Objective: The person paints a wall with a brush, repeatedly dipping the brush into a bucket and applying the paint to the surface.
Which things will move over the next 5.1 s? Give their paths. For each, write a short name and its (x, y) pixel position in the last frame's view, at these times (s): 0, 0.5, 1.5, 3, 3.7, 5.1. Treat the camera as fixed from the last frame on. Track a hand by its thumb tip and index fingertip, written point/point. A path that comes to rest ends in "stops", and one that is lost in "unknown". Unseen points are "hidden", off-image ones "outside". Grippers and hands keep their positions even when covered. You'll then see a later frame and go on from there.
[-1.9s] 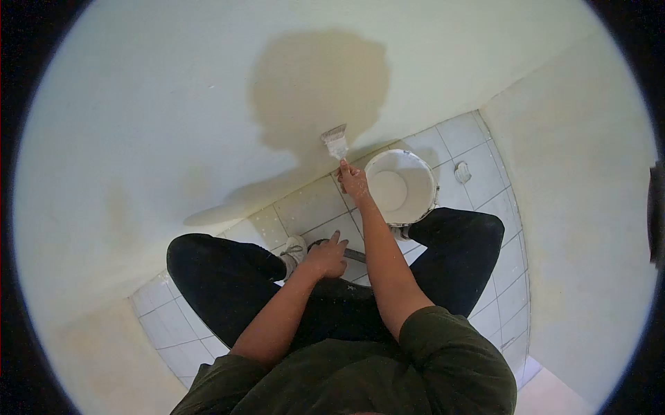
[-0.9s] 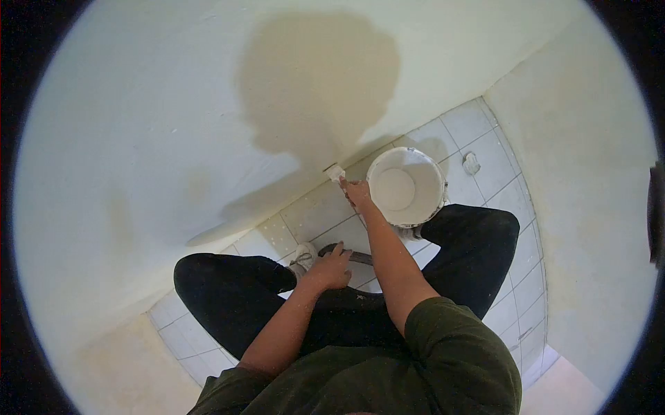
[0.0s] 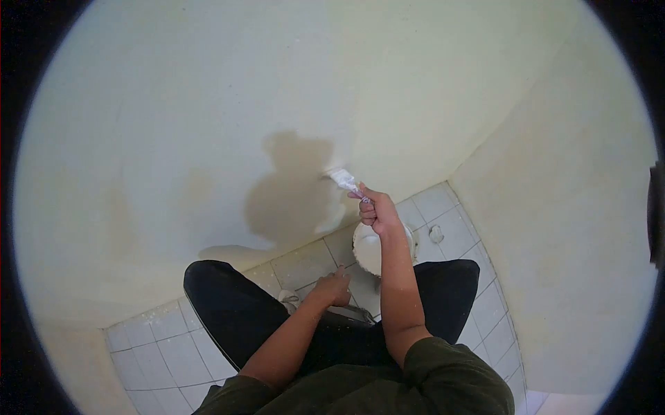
paint brush coated in white paint: (349, 184) (343, 142) (335, 219) (342, 214) (340, 219) (338, 226)
left hand: (344, 295)/(348, 276) (332, 268)/(338, 239) (342, 269)/(343, 250) (342, 271)/(344, 255) stops
right hand: (362, 183)/(350, 196) (348, 159)/(336, 173) (339, 225)/(338, 237) (351, 221)/(342, 225) (344, 226)/(345, 231) (344, 232)/(344, 235)

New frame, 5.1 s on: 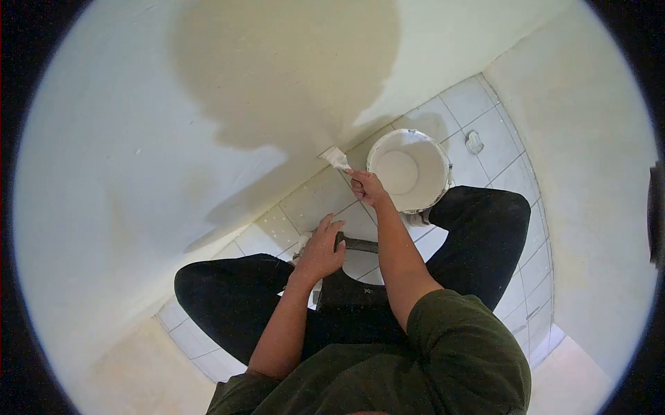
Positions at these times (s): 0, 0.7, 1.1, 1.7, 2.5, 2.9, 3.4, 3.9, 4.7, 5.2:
paint brush coated in white paint: (340, 163) (310, 104) (320, 143) (334, 176) (335, 165) (416, 160) (404, 177) (402, 180) (395, 187) (409, 181)
left hand: (342, 245)/(342, 223) (345, 250)/(345, 226) (345, 253)/(346, 227) (343, 248)/(342, 226) (342, 252)/(339, 227) (349, 255)/(347, 231) (356, 252)/(362, 230) (354, 251)/(359, 230) stops
right hand: (349, 170)/(350, 175) (331, 130)/(312, 147) (328, 153)/(326, 169) (334, 183)/(338, 197) (349, 170)/(361, 184) (417, 162)/(420, 173) (406, 185)/(405, 190) (399, 192)/(403, 193) (395, 187)/(396, 192) (408, 192)/(405, 197)

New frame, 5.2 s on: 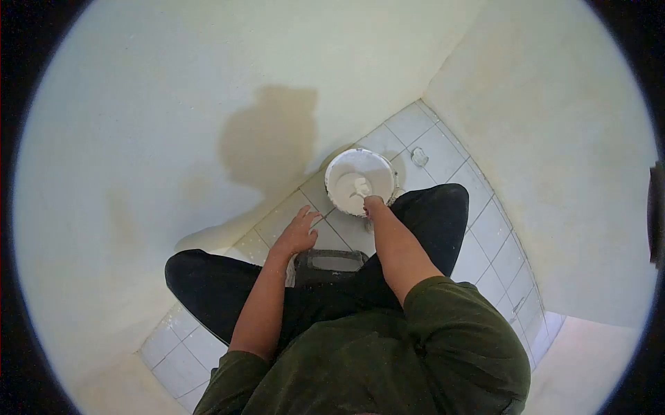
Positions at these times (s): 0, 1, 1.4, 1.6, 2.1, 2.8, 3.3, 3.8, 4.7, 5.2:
paint brush coated in white paint: (363, 190) (359, 177) (358, 123) (356, 69) hidden hidden hidden hidden hidden (84, 146)
left hand: (315, 233)/(319, 214) (316, 239)/(326, 223) (294, 208)/(304, 191) (272, 195)/(281, 179) (210, 211)/(212, 196) (179, 224)/(178, 210) (177, 224)/(176, 210) (175, 228)/(172, 212) (185, 230)/(183, 211) (184, 233)/(174, 212)
right hand: (363, 200)/(361, 204) (358, 189)/(357, 190) (366, 159)/(363, 154) (375, 120)/(370, 116) unknown

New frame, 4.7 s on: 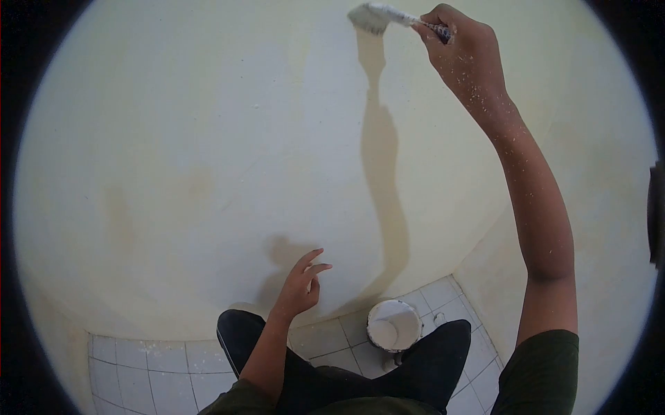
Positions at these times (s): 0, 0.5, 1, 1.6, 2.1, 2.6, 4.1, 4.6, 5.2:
paint brush coated in white paint: (397, 17) (350, 190) (333, 183) (307, 174) (313, 1) (295, 202) (374, 166) (403, 45) (366, 164)
left hand: (313, 280)/(330, 267) (317, 280)/(333, 262) (314, 280)/(330, 263) (307, 277)/(318, 260) (309, 280)/(320, 263) (308, 281)/(319, 263) (315, 283)/(328, 267) (317, 284)/(331, 267) (372, 259)/(374, 239)
right hand: (420, 23)/(430, 28) (370, 196)/(379, 194) outside (331, 179)/(335, 170) (311, 17)/(331, 14) (327, 229)/(319, 217) (400, 175)/(400, 166) (423, 79)/(429, 75) (385, 182)/(392, 180)

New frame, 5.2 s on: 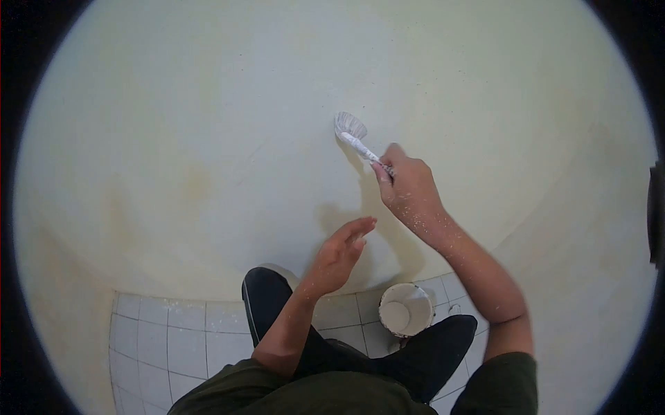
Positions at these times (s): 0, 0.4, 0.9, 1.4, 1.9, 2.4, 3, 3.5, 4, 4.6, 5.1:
paint brush coated in white paint: (362, 148) (378, 165) (396, 165) (398, 151) (354, 14) (368, 149) outside (374, 174) (389, 18) (403, 44) (401, 82)
left hand: (362, 241)/(368, 221) (378, 199)/(381, 192) (378, 213)/(405, 190) (403, 179)/(413, 168) (335, 9)/(359, 6) (370, 177)/(374, 177) outside (363, 181)/(378, 171) (386, 44)/(400, 36) (401, 45)/(411, 38) (401, 114)/(420, 106)
right hand: (380, 167)/(388, 165) (405, 200)/(392, 197) (411, 201)/(404, 194) (448, 204)/(440, 194) (431, 206)/(421, 203) (430, 211)/(422, 195) (431, 191)/(415, 178) (430, 203)/(412, 197) (434, 204)/(411, 201) (436, 210)/(413, 208) (433, 212)/(411, 210)

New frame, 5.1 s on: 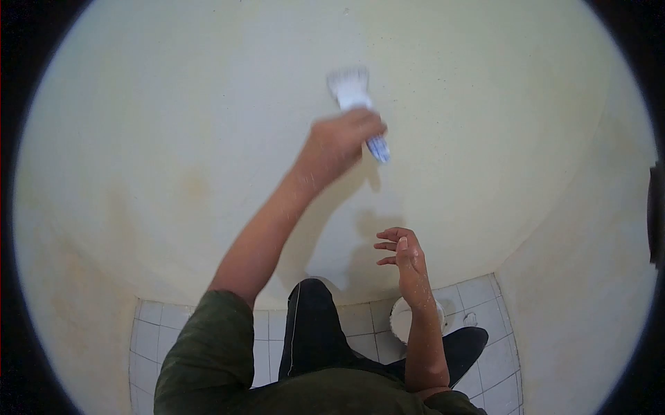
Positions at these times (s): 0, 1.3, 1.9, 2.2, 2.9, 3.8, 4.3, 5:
paint brush coated in white paint: (359, 107) (375, 225) (374, 239) (369, 247) (389, 23) (389, 58) (354, 170) (250, 55)
left hand: (364, 140)/(380, 129) (360, 227)/(377, 200) (328, 298)/(329, 296) (332, 295)/(337, 288) (327, 282)/(333, 267) (328, 274)/(334, 255) (312, 273)/(316, 253) (294, 284)/(296, 264)
right hand: (403, 237)/(386, 233) (376, 237)/(387, 208) (399, 272)/(397, 264) (380, 279)/(378, 264) (424, 26)/(432, 22) (417, 70)/(424, 64) (385, 191)/(385, 191) (275, 79)/(285, 80)

